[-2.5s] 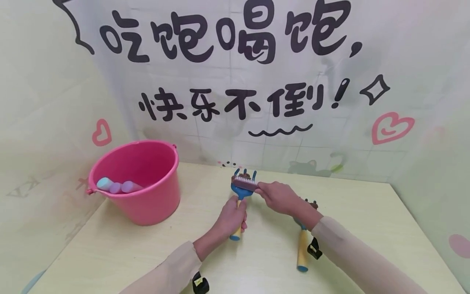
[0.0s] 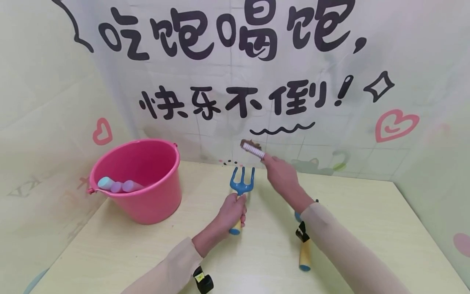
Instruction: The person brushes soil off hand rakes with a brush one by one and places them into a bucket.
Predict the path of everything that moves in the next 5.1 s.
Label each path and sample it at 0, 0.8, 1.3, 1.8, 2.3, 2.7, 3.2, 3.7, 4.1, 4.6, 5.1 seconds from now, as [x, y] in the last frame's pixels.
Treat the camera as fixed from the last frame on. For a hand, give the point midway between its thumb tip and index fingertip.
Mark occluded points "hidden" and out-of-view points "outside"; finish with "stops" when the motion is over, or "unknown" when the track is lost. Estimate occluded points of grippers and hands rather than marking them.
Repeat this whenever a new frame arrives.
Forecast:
blue hand rake with wooden handle: [240, 194] [232, 190] [224, 189] [218, 186] [209, 181] [201, 175] [189, 170] [176, 166] [162, 162] [152, 159] [136, 159]
mauve cleaning brush: [255, 151] [289, 152] [295, 160] [295, 164] [295, 168] [295, 169] stops
left hand: [239, 199] [231, 196] [224, 195] [218, 192] [209, 187] [200, 183] [190, 179] [177, 175] [163, 172] [154, 167] [138, 167]
right hand: [256, 163] [289, 165] [296, 171] [297, 176] [296, 179] [297, 180] [296, 182] [298, 182] stops

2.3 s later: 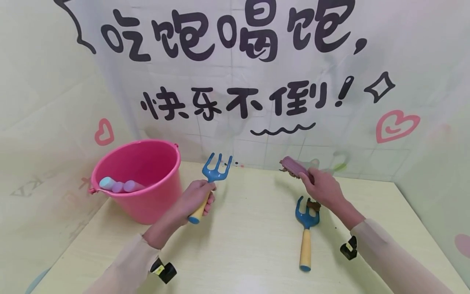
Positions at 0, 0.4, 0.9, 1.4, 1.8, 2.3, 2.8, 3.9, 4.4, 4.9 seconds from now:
blue hand rake with wooden handle: [210, 181] [201, 175] [190, 170] [177, 166] [163, 162] [154, 160] [137, 159] [133, 165] [134, 166] hidden
mauve cleaning brush: [296, 168] [296, 169] [296, 170] [297, 169] [297, 169] [298, 171] [298, 172] [295, 177] [292, 180] [290, 182]
left hand: [210, 188] [201, 183] [191, 179] [178, 175] [164, 172] [155, 167] [139, 167] [131, 172] [132, 175] unknown
right hand: [297, 179] [298, 181] [297, 182] [298, 183] [298, 183] [299, 184] [299, 186] [296, 189] [295, 192] [294, 193]

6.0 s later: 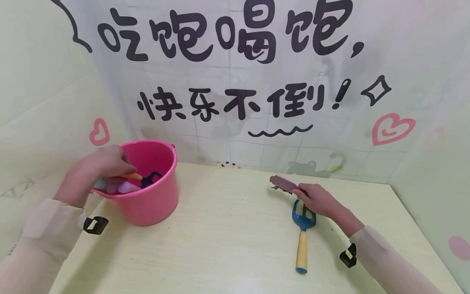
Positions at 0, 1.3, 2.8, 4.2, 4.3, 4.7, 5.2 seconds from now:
left hand: [129, 176] [189, 161] [263, 215] [291, 232] [292, 232] [295, 234] [298, 236]

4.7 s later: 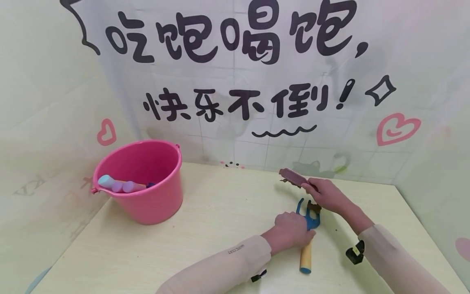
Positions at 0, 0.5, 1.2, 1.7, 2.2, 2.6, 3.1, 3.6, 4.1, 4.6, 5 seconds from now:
blue hand rake with wooden handle: [308, 230] [308, 231] [308, 231] [307, 230] [304, 229] [300, 229] [296, 225] [290, 222] [287, 220] [279, 216] [273, 214]
left hand: [299, 234] [302, 236] [306, 239] [301, 240] [299, 239] [296, 238] [290, 233] [284, 232] [281, 230] [274, 225] [268, 221]

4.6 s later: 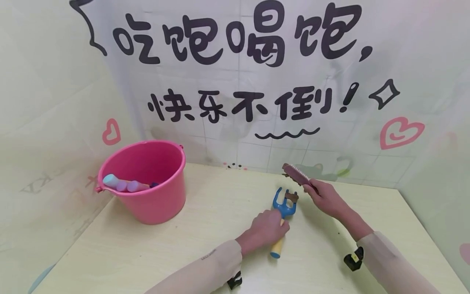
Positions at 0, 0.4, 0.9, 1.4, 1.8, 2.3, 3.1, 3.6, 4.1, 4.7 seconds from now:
blue hand rake with wooden handle: [282, 218] [276, 215] [270, 213] [262, 211] [262, 209] [259, 207] [257, 202] [260, 199] [261, 196] [261, 193]
mauve cleaning brush: [297, 175] [295, 175] [291, 177] [278, 187] [273, 192] [271, 191] [268, 182] [271, 178] [272, 175] [271, 173]
left hand: [276, 227] [271, 223] [264, 219] [258, 217] [257, 215] [257, 210] [257, 205] [259, 202] [261, 198] [261, 197]
right hand: [297, 188] [295, 188] [290, 191] [281, 199] [276, 203] [272, 200] [273, 192] [276, 188] stops

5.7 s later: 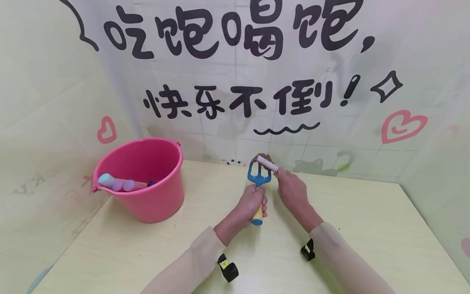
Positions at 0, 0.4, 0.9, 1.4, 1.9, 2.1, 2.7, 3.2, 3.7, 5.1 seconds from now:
blue hand rake with wooden handle: [258, 187] [259, 187] [259, 194] [252, 191] [251, 192] [248, 191] [238, 190] [228, 188] [218, 184] [193, 170]
mauve cleaning brush: [269, 165] [271, 163] [280, 154] [291, 155] [294, 163] [298, 164] [299, 172] [298, 174] stops
left hand: [258, 190] [260, 189] [259, 196] [253, 195] [251, 197] [247, 196] [237, 195] [228, 193] [218, 189] [193, 178]
right hand: [269, 176] [271, 175] [276, 169] [288, 170] [292, 176] [296, 177] [299, 184] [299, 187] stops

